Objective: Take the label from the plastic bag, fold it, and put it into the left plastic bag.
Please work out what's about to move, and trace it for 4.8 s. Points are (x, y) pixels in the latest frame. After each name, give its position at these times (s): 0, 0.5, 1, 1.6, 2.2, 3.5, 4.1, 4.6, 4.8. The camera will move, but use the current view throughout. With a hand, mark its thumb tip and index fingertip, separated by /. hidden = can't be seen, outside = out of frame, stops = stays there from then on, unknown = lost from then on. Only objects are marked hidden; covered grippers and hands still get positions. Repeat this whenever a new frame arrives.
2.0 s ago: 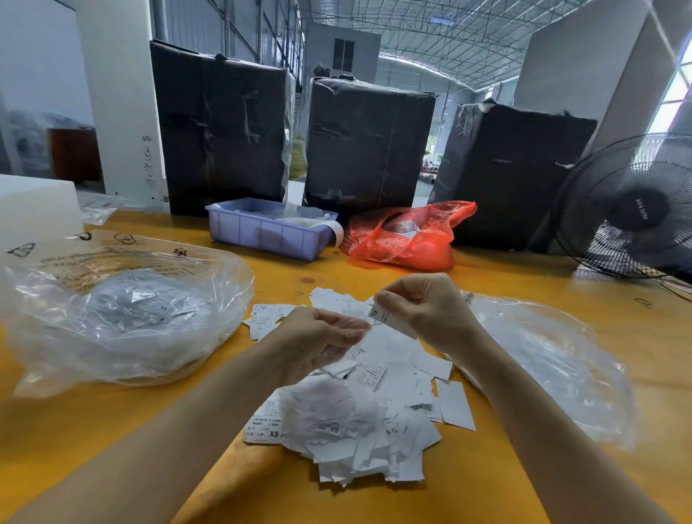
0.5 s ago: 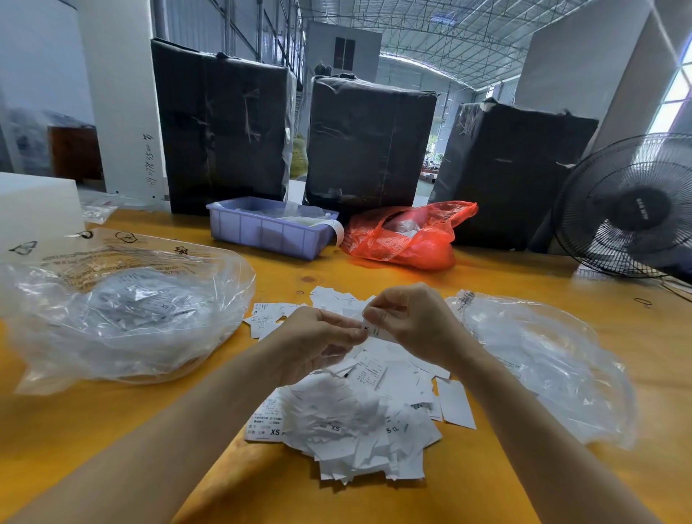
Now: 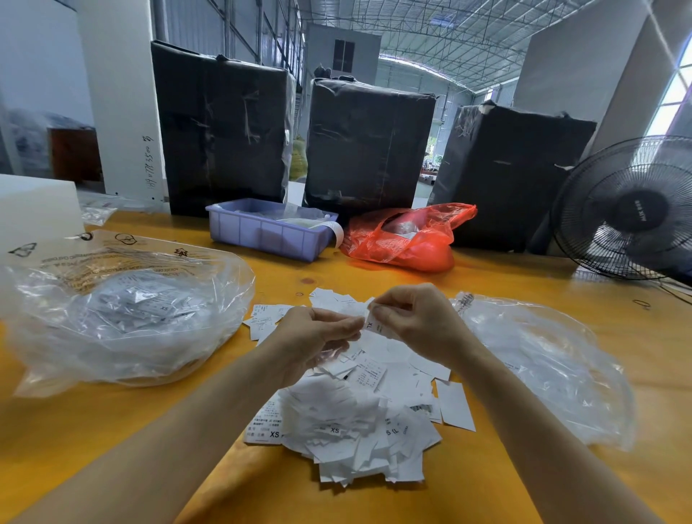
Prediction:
small white printed label: (378, 325) (377, 319) (376, 320) (378, 343) (384, 323) (377, 334) (377, 321) stops
right hand: (375, 304)/(369, 305) (376, 300)/(368, 299) (376, 302)/(367, 301) (360, 334)/(367, 319) (372, 303)/(381, 304) (366, 317)/(373, 314) (373, 306)/(380, 305) (374, 306)/(381, 306) (371, 311)/(377, 311)

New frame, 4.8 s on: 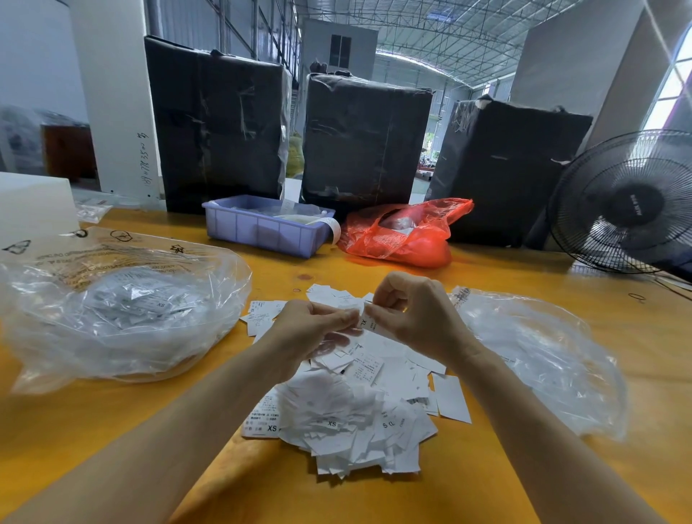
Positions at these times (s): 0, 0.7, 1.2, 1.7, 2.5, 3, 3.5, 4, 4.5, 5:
small white printed label: (370, 319) (379, 316) (381, 313) (379, 314) (378, 316) (377, 313) (392, 299) (387, 351) (400, 330) (399, 328)
left hand: (359, 312)/(361, 322) (362, 323)/(361, 316) (358, 329)/(354, 315) (366, 330)/(361, 317) (363, 331)/(354, 314) (365, 331)/(356, 314) (361, 315)/(359, 315) (373, 306)/(370, 329) (378, 319)/(377, 321) (384, 327)/(381, 330)
right hand: (368, 305)/(373, 305) (372, 297)/(376, 295) (372, 308)/(371, 291) (364, 313)/(374, 293) (365, 314)/(367, 298) (369, 309)/(371, 291) (396, 286)/(383, 287) (367, 332)/(370, 343) (396, 319)/(395, 301) (389, 320)/(397, 307)

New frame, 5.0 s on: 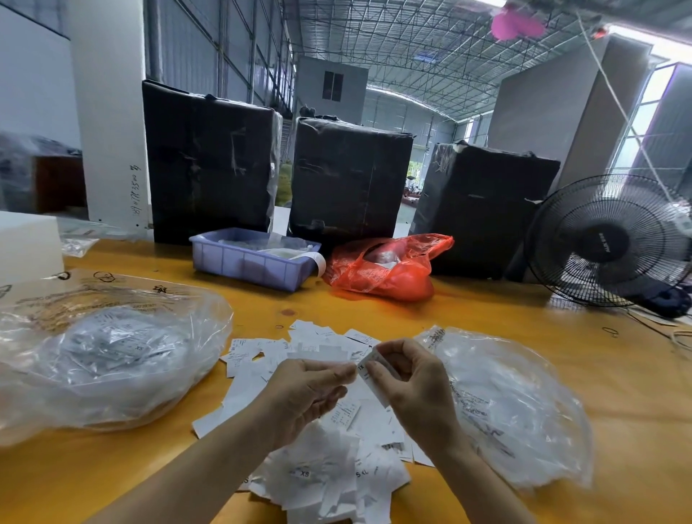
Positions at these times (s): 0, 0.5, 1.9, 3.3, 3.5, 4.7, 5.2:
small white printed label: (373, 373) (377, 371) (360, 373) (358, 382) (343, 390) hidden hidden
right hand: (364, 364)/(371, 353) (368, 361)/(373, 350) (362, 375)/(373, 363) (369, 365)/(371, 369) (359, 372)/(360, 379) unknown

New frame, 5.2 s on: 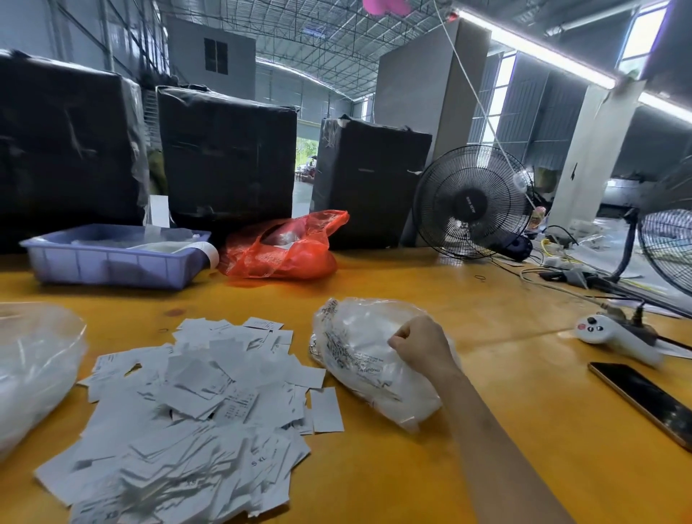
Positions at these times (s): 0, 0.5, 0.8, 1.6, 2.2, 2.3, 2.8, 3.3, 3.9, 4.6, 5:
small white printed label: hidden hidden hidden hidden hidden hidden hidden hidden (253, 355) (276, 349) (275, 354)

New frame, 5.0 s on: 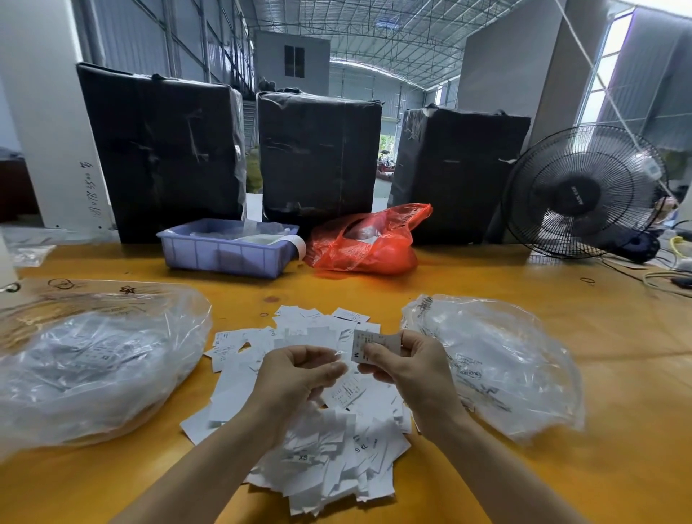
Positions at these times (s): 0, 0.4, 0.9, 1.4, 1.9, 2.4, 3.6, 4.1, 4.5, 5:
small white printed label: (375, 346) (368, 357) (370, 355) (359, 369) (354, 373) (332, 381) hidden hidden hidden hidden
right hand: (363, 346)/(365, 343) (356, 357)/(362, 356) (357, 353)/(361, 355) (345, 368)/(356, 372) (338, 381)/(349, 374) (323, 377)/(330, 336) unknown

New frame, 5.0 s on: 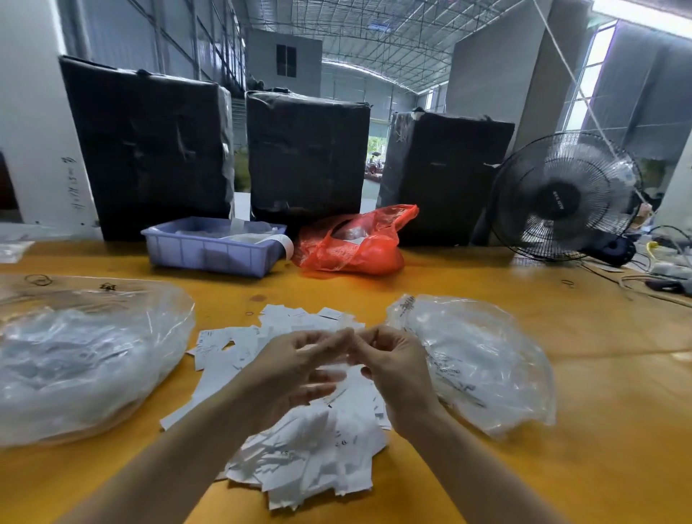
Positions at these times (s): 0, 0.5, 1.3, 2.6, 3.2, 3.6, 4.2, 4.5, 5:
small white printed label: (321, 381) (321, 381) (342, 371) (360, 336) (356, 349) (359, 359) (357, 369) (359, 366) (364, 355)
left hand: (355, 338)/(351, 340) (280, 326)/(262, 321) (300, 331)/(295, 336) (344, 372)/(341, 371) (332, 358)/(335, 358) (332, 355)/(333, 357) (338, 373)/(338, 374) (332, 363)/(333, 368) (338, 368)/(341, 372)
right hand: (337, 330)/(345, 347) (339, 343)/(336, 342) (340, 354)/(341, 361) (346, 351)/(350, 353) (334, 363)/(337, 356) (337, 377)/(338, 365) (337, 393)/(346, 374) (340, 378)/(347, 372) (345, 361)/(351, 361)

